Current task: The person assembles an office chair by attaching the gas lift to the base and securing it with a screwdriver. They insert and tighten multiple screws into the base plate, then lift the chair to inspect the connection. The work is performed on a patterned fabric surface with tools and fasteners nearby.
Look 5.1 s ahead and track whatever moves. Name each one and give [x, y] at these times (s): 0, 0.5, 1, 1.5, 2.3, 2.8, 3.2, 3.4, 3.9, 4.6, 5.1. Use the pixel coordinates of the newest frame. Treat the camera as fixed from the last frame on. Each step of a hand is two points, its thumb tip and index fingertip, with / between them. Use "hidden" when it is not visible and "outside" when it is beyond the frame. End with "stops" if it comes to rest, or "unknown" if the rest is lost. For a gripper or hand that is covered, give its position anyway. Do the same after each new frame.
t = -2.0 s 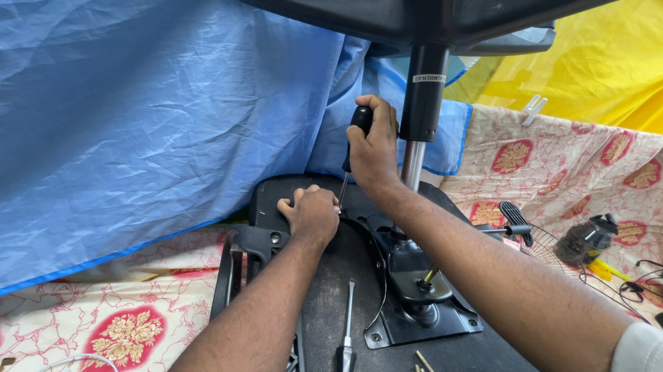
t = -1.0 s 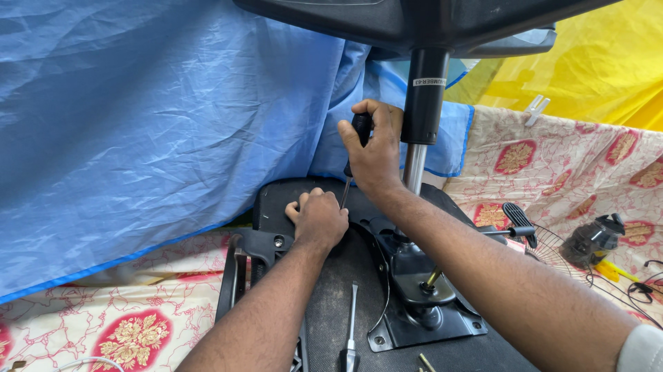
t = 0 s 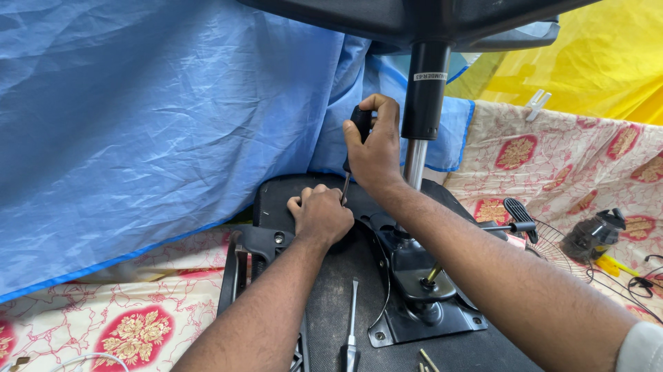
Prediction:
black-handled Phillips screwdriver: [353, 145] [357, 146] [356, 146] [351, 140] [354, 142] [355, 138] [357, 145] [352, 142] [355, 141] [315, 141] [338, 138]
right hand: [348, 125]/[366, 107] [347, 126]/[367, 109] [340, 127]/[363, 106] [345, 127]/[355, 95] [340, 130]/[363, 109] [346, 127]/[365, 96] [339, 124]/[361, 111] [344, 120]/[360, 105] [345, 121]/[363, 100] [346, 135]/[361, 106] [324, 140]/[343, 81]

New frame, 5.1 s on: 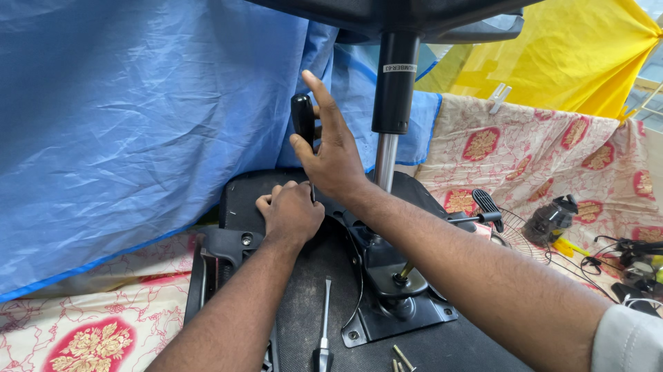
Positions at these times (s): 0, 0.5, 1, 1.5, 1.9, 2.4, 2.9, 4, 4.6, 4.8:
black-handled Phillips screwdriver: [306, 136] [319, 138] stops
right hand: [292, 139]/[308, 77] [319, 138]/[319, 96] [312, 120]/[325, 96] [320, 123]/[331, 96] [313, 114]/[328, 101] [315, 117]/[327, 101] [317, 119]/[326, 97] [313, 131]/[319, 95] [317, 132]/[323, 100] [302, 130]/[322, 106]

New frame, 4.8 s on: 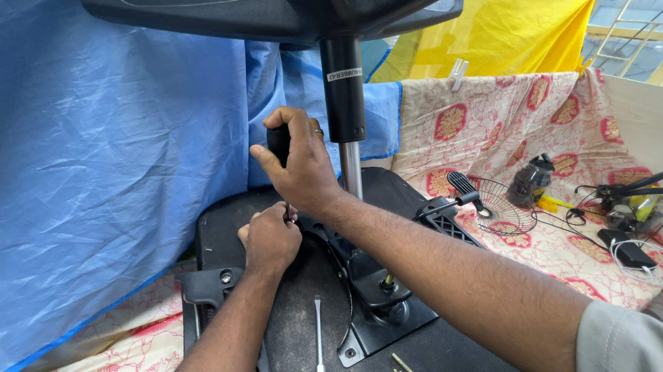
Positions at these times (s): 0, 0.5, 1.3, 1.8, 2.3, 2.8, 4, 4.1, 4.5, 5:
black-handled Phillips screwdriver: [280, 155] [281, 156] [278, 155] [279, 153] [276, 156] [278, 150] [270, 157] [273, 155] [279, 147] [260, 164]
left hand: [289, 222]/[292, 217] [295, 221]/[290, 217] [297, 220]/[291, 218] [297, 221]/[292, 219] [293, 225]/[292, 219] [297, 222]/[290, 219] stops
right hand: [256, 151]/[271, 122] [260, 146]/[271, 118] [253, 154]/[265, 121] [258, 148]/[274, 120] [252, 154]/[260, 122] [269, 142]/[263, 109] [250, 158]/[249, 121] [256, 154]/[254, 115] [273, 143]/[266, 105] [255, 171]/[227, 132]

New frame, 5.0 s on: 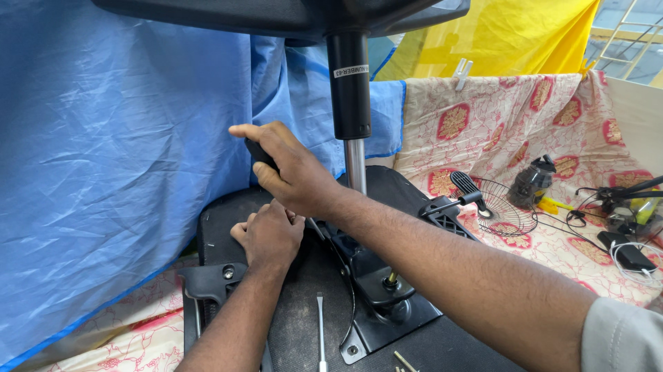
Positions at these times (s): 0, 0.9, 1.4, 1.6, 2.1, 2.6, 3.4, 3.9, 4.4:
black-handled Phillips screwdriver: [266, 160] [426, 237] [421, 264] [419, 262] [424, 268] [433, 282] [564, 302] [494, 297] [472, 271]
short metal screw: hidden hidden [304, 244] [300, 294] hidden hidden hidden hidden hidden
left hand: [301, 218]/[290, 220] [297, 210]/[288, 218] [305, 232]/[298, 236] [313, 280]/[297, 282] outside [353, 343]/[353, 332] [341, 346]/[354, 337] [344, 354]/[350, 344] [349, 332]/[312, 305]
right hand: [260, 167]/[235, 128] [384, 248]/[372, 214] [377, 262]/[374, 237] [379, 259]/[378, 235] [383, 269]/[381, 234] [394, 265]/[382, 236] [567, 313]/[623, 298] [491, 318]/[494, 305] [426, 283]/[423, 269]

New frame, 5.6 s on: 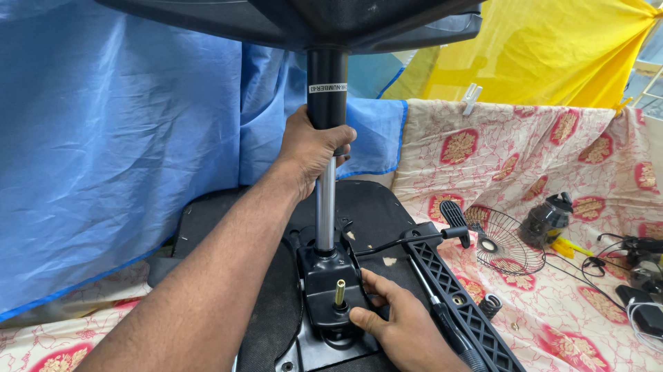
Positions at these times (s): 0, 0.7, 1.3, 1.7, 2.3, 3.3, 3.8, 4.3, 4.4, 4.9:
wheeled chair base with gas lift and mounting plate: [327, 122] [340, 122] [366, 73] outside outside hidden hidden hidden hidden hidden
left hand: [356, 134]/[342, 126] [375, 136]/[356, 121] [400, 93]/[371, 64] [427, 39]/outside outside unknown
right hand: [352, 316]/[362, 271] [340, 316]/[359, 257] [346, 303]/[355, 252] [349, 301]/[347, 260] [247, 322]/[253, 271] outside outside outside outside outside

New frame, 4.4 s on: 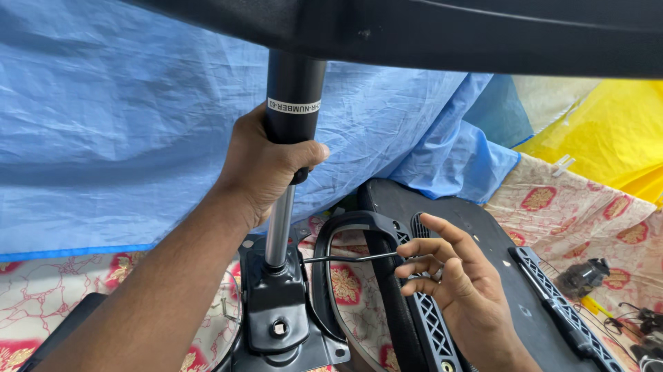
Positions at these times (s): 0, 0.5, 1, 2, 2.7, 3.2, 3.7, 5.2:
wheeled chair base with gas lift and mounting plate: [290, 129] [264, 158] [203, 191] [216, 229] [239, 235] [245, 248] stops
left hand: [326, 154]/[308, 139] [300, 175]/[283, 160] [259, 191]/[239, 178] [239, 231]/[221, 217] [253, 235]/[224, 225] [247, 274]/[184, 256] [438, 295]/[433, 283] [498, 320]/[474, 311]
right hand: [455, 260]/[425, 221] [438, 265]/[404, 234] [425, 281]/[394, 238] [392, 293]/[367, 246] [385, 309]/[360, 275] [405, 314]/[382, 285] [505, 310]/[479, 288] [495, 344]/[506, 299]

